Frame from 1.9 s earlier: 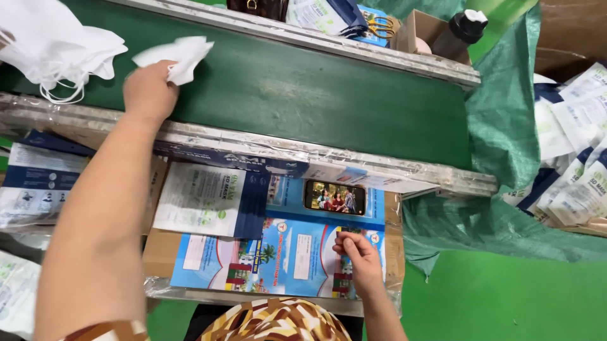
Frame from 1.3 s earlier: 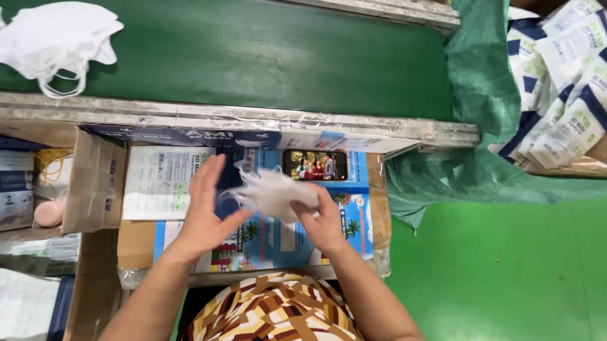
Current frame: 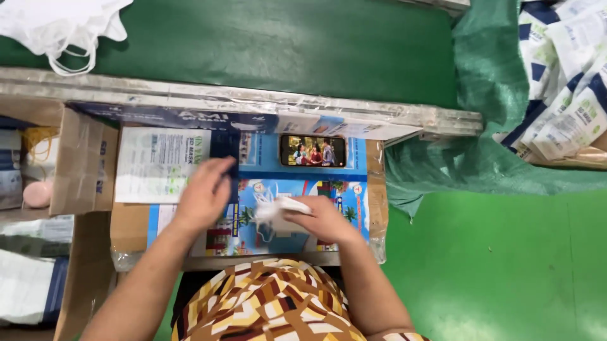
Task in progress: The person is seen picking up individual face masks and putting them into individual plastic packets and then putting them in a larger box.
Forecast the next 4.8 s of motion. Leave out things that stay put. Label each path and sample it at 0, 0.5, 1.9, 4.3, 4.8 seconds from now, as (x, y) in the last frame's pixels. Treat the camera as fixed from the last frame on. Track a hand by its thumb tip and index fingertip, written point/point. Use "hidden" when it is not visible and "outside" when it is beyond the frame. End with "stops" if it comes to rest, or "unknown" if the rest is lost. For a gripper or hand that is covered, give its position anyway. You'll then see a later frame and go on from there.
stack of white face masks: (282, 212) (276, 192) (263, 202) hidden hidden
white and navy plastic packet: (175, 166) (169, 167) (241, 232) hidden hidden
left hand: (231, 190)/(235, 165) (217, 180)/(210, 169) (235, 188)/(237, 188) unknown
right hand: (290, 221)/(285, 212) (287, 207)/(282, 184) (261, 227)/(259, 208) (261, 214)/(262, 208) (260, 215)/(260, 210)

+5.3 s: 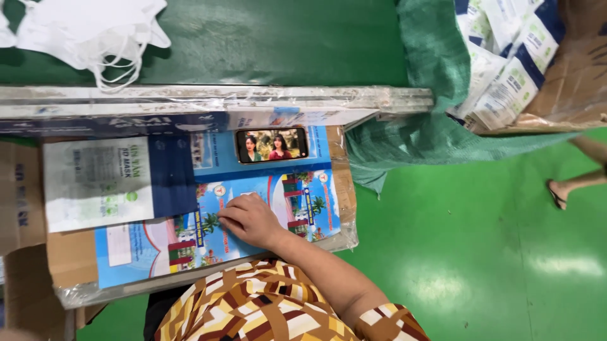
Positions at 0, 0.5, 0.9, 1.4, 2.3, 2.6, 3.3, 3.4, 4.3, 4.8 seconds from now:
stack of white face masks: (93, 30) (103, 20) (96, 21) (186, 209) (228, 202) (233, 213) (237, 205) (238, 212) (290, 199) (289, 192)
left hand: (88, 165)/(8, 123) (178, 70)/(121, 3) (109, 47)/(111, 3) (168, 221)/(174, 201) (205, 229)/(179, 186) (225, 237)/(217, 186) (222, 220)/(220, 181) (225, 223)/(222, 183) (212, 218)/(209, 184) (220, 193)/(257, 202)
right hand: (222, 222)/(221, 216) (224, 222)/(223, 217) (223, 226)/(222, 220) (235, 209)/(220, 188) (246, 216)/(249, 191) (240, 230)/(243, 192) (241, 221)/(235, 197) (239, 224)/(237, 196) (293, 223)/(288, 211) (313, 167)/(301, 166)

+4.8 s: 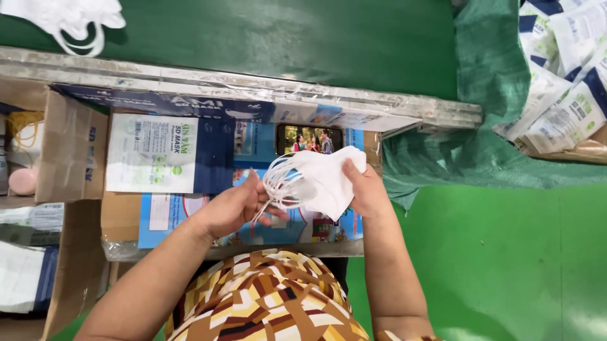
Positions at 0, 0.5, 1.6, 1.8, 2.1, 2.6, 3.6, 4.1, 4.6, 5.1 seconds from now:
stack of white face masks: (321, 182) (285, 201) (294, 168) (286, 168) (275, 174) (249, 194) (311, 183) (322, 173) (331, 164) (312, 178)
single white face mask: hidden hidden (115, 254) (32, 233) outside stops
single white face mask: hidden hidden (43, 140) (43, 140) (43, 140) (43, 140) (43, 140) (43, 140) (16, 148) (45, 150)
left hand: (255, 173)/(288, 188) (235, 184)/(247, 196) (32, 232)/(49, 243) outside outside (236, 212)/(239, 167) (29, 130)/(31, 120) (87, 143)/(63, 116) (14, 144)/outside (33, 144)/(37, 136)
right hand: (347, 163)/(335, 160) (314, 182)/(289, 178) (311, 164)/(296, 162) (302, 162)/(286, 161) (285, 165)/(278, 162) (250, 213)/(260, 175) (323, 183)/(324, 175) unknown

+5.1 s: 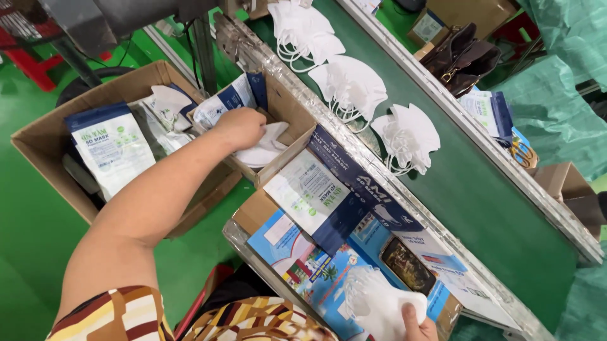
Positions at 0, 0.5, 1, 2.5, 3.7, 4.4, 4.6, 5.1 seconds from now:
stack of white face masks: (384, 303) (369, 270) (363, 270) (362, 283) hidden hidden hidden hidden
stack of white face masks: (407, 136) (407, 136) (407, 136) (407, 136) (407, 136) (460, 180) (441, 229) (339, 287)
white and navy plastic packet: (317, 197) (317, 197) (317, 197) (345, 238) (339, 305) outside stops
left hand: (259, 137)/(263, 133) (358, 272)/(371, 255) (341, 285)/(367, 267) (349, 277)/(345, 272) (362, 295)/(365, 289) (462, 206)/(473, 184) (441, 226)/(449, 216) (336, 288)/(374, 260)
right hand: (408, 303)/(398, 297) (389, 275)/(370, 282) (357, 283)/(362, 268) (354, 275)/(359, 271) (358, 300)/(360, 293) (450, 337)/(446, 323) (475, 336)/(480, 312) (334, 308)/(378, 282)

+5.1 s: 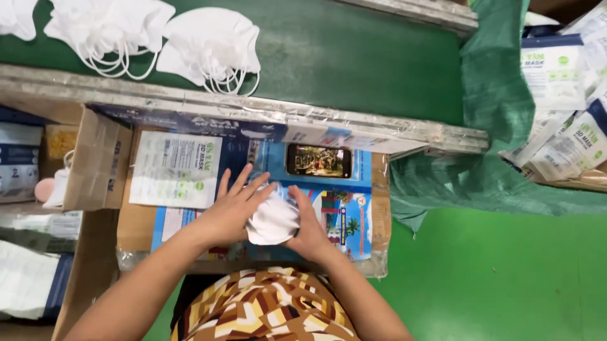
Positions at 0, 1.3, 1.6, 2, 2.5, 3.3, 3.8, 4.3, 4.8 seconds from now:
stack of white face masks: (272, 218) (279, 216) (301, 219) (304, 191) (284, 208) (256, 204) (277, 200) hidden hidden
white and navy plastic packet: (188, 170) (188, 170) (188, 170) (188, 170) (187, 172) (216, 164) (248, 216) (253, 218) (263, 238)
left hand: (260, 225)/(272, 178) (268, 218)/(284, 194) (224, 181)/(223, 162) (222, 179)/(215, 172) (228, 178)/(217, 166) (249, 197)/(243, 189) (259, 195)/(255, 180) (261, 193)/(259, 191) (269, 219)/(265, 211)
right hand: (276, 238)/(293, 191) (276, 225)/(280, 211) (314, 224)/(306, 216) (313, 207)/(308, 197) (306, 222)/(290, 202) (266, 217)/(269, 197) (270, 220)/(268, 209) (269, 233)/(265, 221) (280, 217)/(277, 212)

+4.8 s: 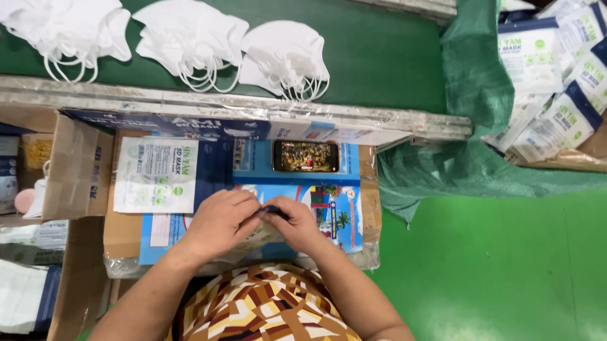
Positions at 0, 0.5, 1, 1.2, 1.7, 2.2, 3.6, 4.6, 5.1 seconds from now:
stack of white face masks: (284, 57) (287, 52) (297, 147) (263, 175) (259, 195) (259, 213) (263, 197) hidden hidden
white and navy plastic packet: (249, 235) outside stops
white and navy plastic packet: (171, 175) (171, 175) (171, 175) (171, 175) (171, 175) (171, 175) (212, 173) (244, 217) (254, 233)
left hand: (258, 216)/(254, 209) (309, 84)/(291, 38) (270, 154)/(273, 125) (220, 180)/(224, 145) (253, 208)/(267, 179) (259, 209)/(265, 175) (239, 207)/(234, 207) (239, 185)/(236, 185) (262, 211)/(258, 205)
right hand: (269, 214)/(267, 209) (378, 174)/(368, 165) (335, 178)/(329, 146) (285, 188)/(291, 167) (273, 212)/(271, 187) (261, 222)/(265, 206) (263, 203)/(269, 192) (262, 225)/(261, 212) (273, 216)/(270, 206)

